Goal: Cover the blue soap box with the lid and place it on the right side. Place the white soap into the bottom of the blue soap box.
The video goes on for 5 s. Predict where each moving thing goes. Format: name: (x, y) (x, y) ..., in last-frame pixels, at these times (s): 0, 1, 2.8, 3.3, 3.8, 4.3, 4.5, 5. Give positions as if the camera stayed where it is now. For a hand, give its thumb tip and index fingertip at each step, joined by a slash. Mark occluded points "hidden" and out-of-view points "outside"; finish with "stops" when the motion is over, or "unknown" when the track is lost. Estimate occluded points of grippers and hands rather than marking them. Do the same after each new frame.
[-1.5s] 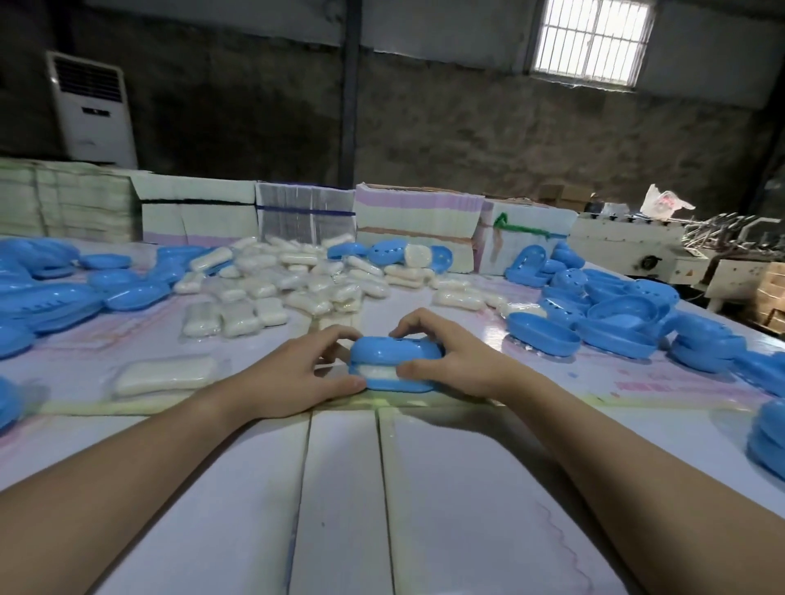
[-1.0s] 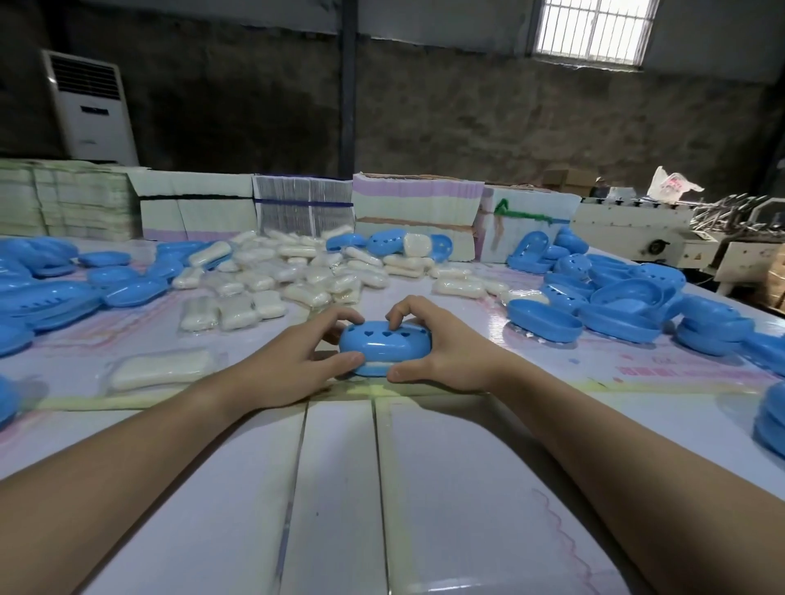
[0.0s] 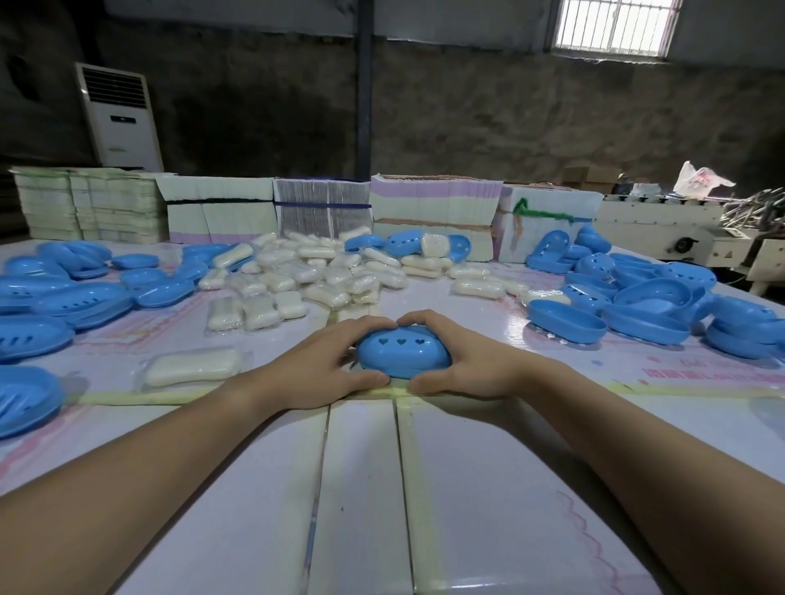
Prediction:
blue soap box lid with heart holes: (402, 350) (392, 332) hidden hidden outside hidden hidden hidden
blue slotted soap box bottom: (400, 373) (389, 354) hidden hidden outside hidden hidden hidden
right hand: (409, 379)/(398, 320) (397, 364)/(397, 331) unknown

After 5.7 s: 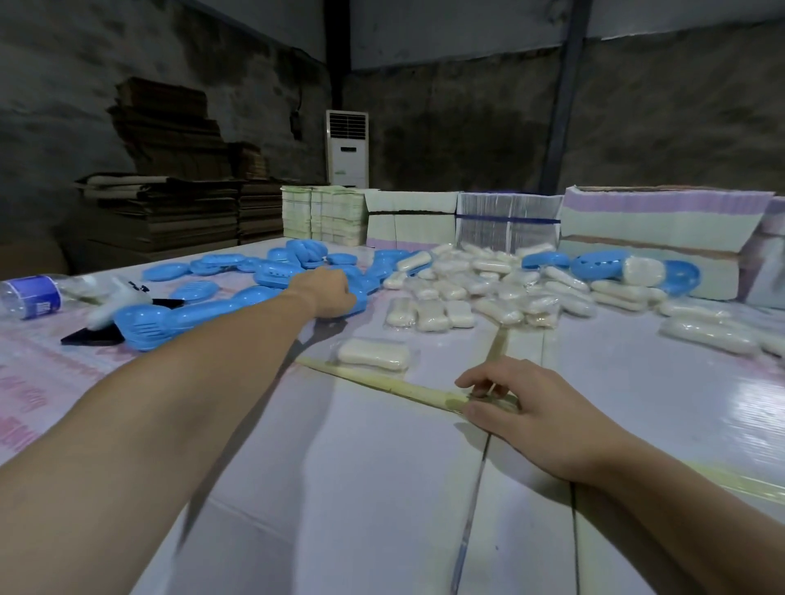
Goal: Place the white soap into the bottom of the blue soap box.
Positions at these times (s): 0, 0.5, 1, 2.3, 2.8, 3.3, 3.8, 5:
blue slotted soap box bottom: (348, 302) (366, 301) (456, 279) (542, 404) (548, 420) (532, 415) (546, 418) (541, 414)
white wrapped soap bar: (374, 355) (374, 355) (374, 355) (423, 339) (552, 389) (539, 400) (545, 399) (531, 396)
left hand: (344, 295)/(332, 306) (349, 304)/(356, 280) (421, 260)/(440, 247) (442, 363)/(451, 321) (565, 406)/(566, 352) (513, 426)/(528, 360) (529, 428)/(534, 370) (532, 424)/(532, 373)
right hand: (461, 404)/(451, 385) (462, 403)/(453, 386) (510, 358)/(501, 332) (564, 383)/(550, 373) (594, 372)/(565, 351) (581, 399)/(564, 369) (607, 404)/(590, 373) (574, 406)/(574, 398)

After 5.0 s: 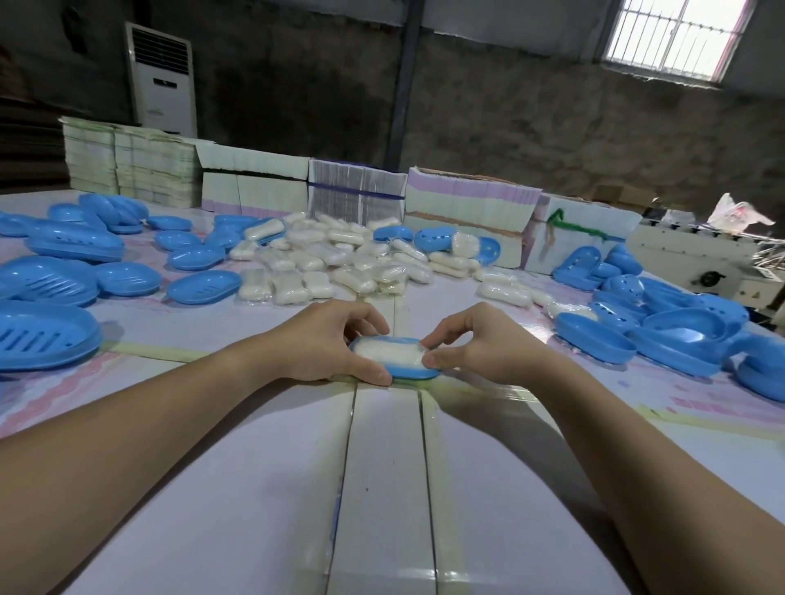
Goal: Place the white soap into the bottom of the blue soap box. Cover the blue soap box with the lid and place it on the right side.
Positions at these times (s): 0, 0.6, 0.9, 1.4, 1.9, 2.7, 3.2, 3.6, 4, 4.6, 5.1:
blue soap box lid with heart holes: (594, 337) (594, 324) (517, 316) (473, 316) (436, 343) (404, 343) stops
left hand: (390, 378)/(388, 334) (392, 379)/(395, 340) (390, 380)/(395, 339) (398, 382)/(400, 298) (401, 378)/(403, 307) (401, 374)/(401, 322) (385, 373)/(393, 318) (386, 371)/(393, 313) (386, 370)/(397, 314) (382, 358)/(396, 310) (380, 358)/(395, 313)
right hand: (421, 357)/(421, 351) (559, 351)/(549, 345) (518, 326)/(496, 307) (484, 291)/(461, 279) (435, 303)/(428, 294) (414, 362)/(386, 323) (411, 367)/(392, 328) (414, 358)/(395, 322) (402, 367)/(388, 316) (398, 354)/(394, 315) (401, 355)/(390, 318)

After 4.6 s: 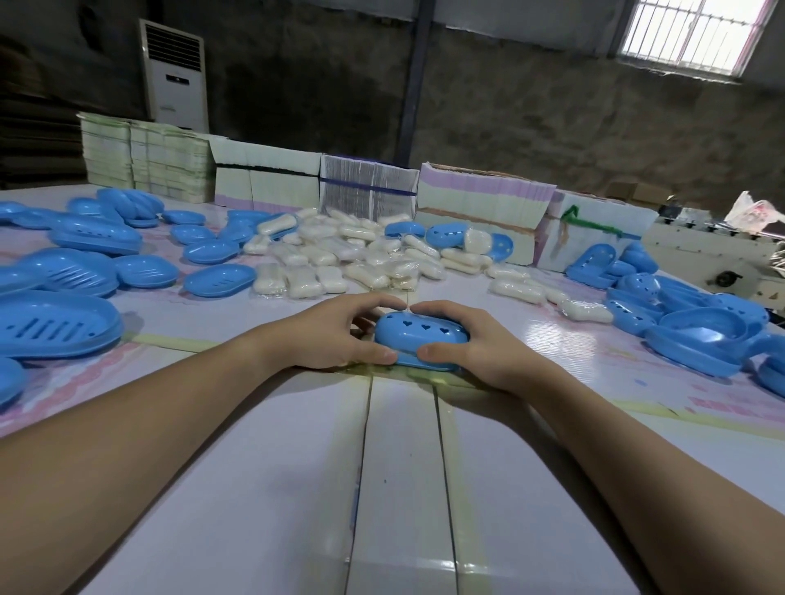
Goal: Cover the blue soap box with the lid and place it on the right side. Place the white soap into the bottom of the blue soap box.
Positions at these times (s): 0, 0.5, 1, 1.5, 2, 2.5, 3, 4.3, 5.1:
blue slotted soap box bottom: (415, 361) (413, 361) (417, 358) (419, 338) (416, 337) (500, 304) hidden outside hidden
blue soap box lid with heart holes: (421, 335) (421, 335) (421, 335) (419, 320) (419, 316) (504, 289) hidden outside hidden
left hand: (396, 353)/(411, 305) (394, 353)/(409, 308) (398, 359)/(411, 302) (401, 343)/(408, 312) (399, 339)/(407, 303) (384, 323)/(399, 283) unknown
right hand: (413, 348)/(409, 310) (416, 350)/(405, 313) (424, 362)/(418, 302) (425, 350)/(422, 305) (426, 333)/(422, 311) (498, 300)/(503, 275) unknown

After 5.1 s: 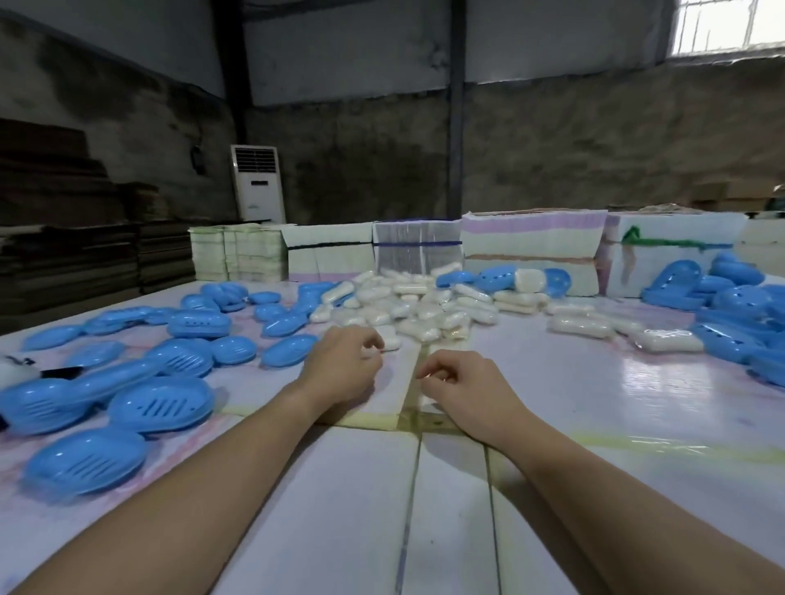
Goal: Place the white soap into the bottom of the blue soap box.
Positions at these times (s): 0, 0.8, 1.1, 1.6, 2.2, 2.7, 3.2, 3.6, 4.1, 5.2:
blue slotted soap box bottom: (290, 351) (423, 345) (456, 404) (455, 408) (448, 405) (457, 404) (450, 410) (445, 421) (453, 406) (468, 406)
white wrapped soap bar: (353, 344) (353, 344) (353, 344) (356, 342) (358, 340) (373, 314) (458, 378) (447, 397) (442, 390) (457, 391)
left hand: (376, 352)/(385, 346) (416, 364)/(408, 367) (436, 415)/(436, 412) (361, 340)/(363, 324) (372, 345)/(356, 331) (377, 325)/(362, 302) (452, 404)/(464, 361) (426, 429)/(457, 383) (440, 415)/(452, 365) (464, 415)/(469, 367)
right hand: (427, 382)/(412, 379) (466, 349)/(457, 343) (457, 369)/(449, 365) (445, 383)/(435, 380) (443, 387)/(432, 387) (465, 366)/(452, 357) (488, 368)/(466, 358) (487, 370)/(467, 367) (474, 381)/(465, 370) (485, 392)/(479, 385)

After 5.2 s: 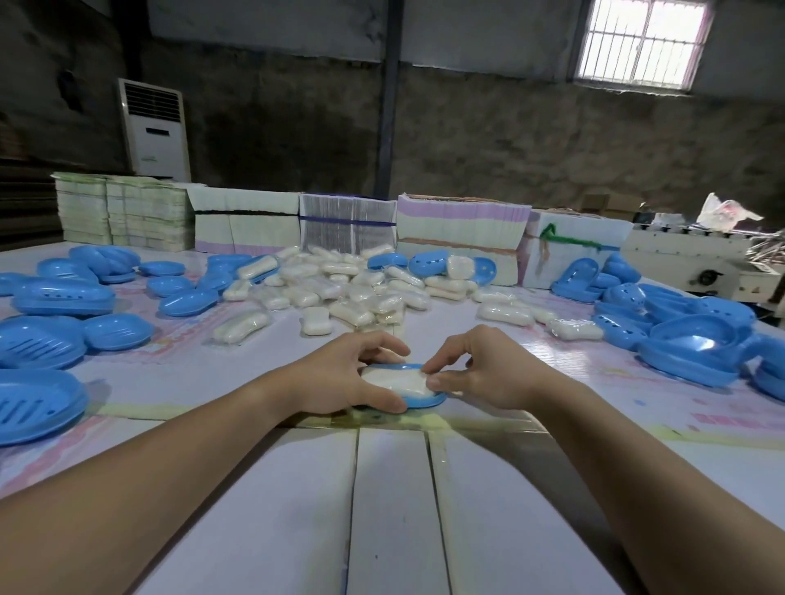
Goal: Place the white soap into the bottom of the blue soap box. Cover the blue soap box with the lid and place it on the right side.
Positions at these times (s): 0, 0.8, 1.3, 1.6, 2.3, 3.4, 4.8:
blue slotted soap box bottom: (405, 395) (428, 396) (443, 395) (443, 396) (447, 396) (439, 401) (431, 389)
white wrapped soap bar: (399, 382) (426, 383) (440, 380) (442, 381) (460, 384) hidden hidden
blue soap box lid with heart holes: (687, 363) (687, 363) (666, 347) (649, 344) (557, 281) (478, 352) (463, 382)
left hand: (404, 406)/(409, 354) (418, 413)/(420, 356) (432, 407)/(440, 347) (427, 408)/(441, 356) (426, 405)/(428, 336) (420, 393)/(427, 348) (417, 380)/(428, 346)
right hand: (425, 381)/(419, 373) (524, 341)/(519, 327) (641, 361)/(641, 349) (619, 357)/(614, 334) (466, 316)/(456, 283) (447, 381)/(443, 349) (439, 389)/(422, 344)

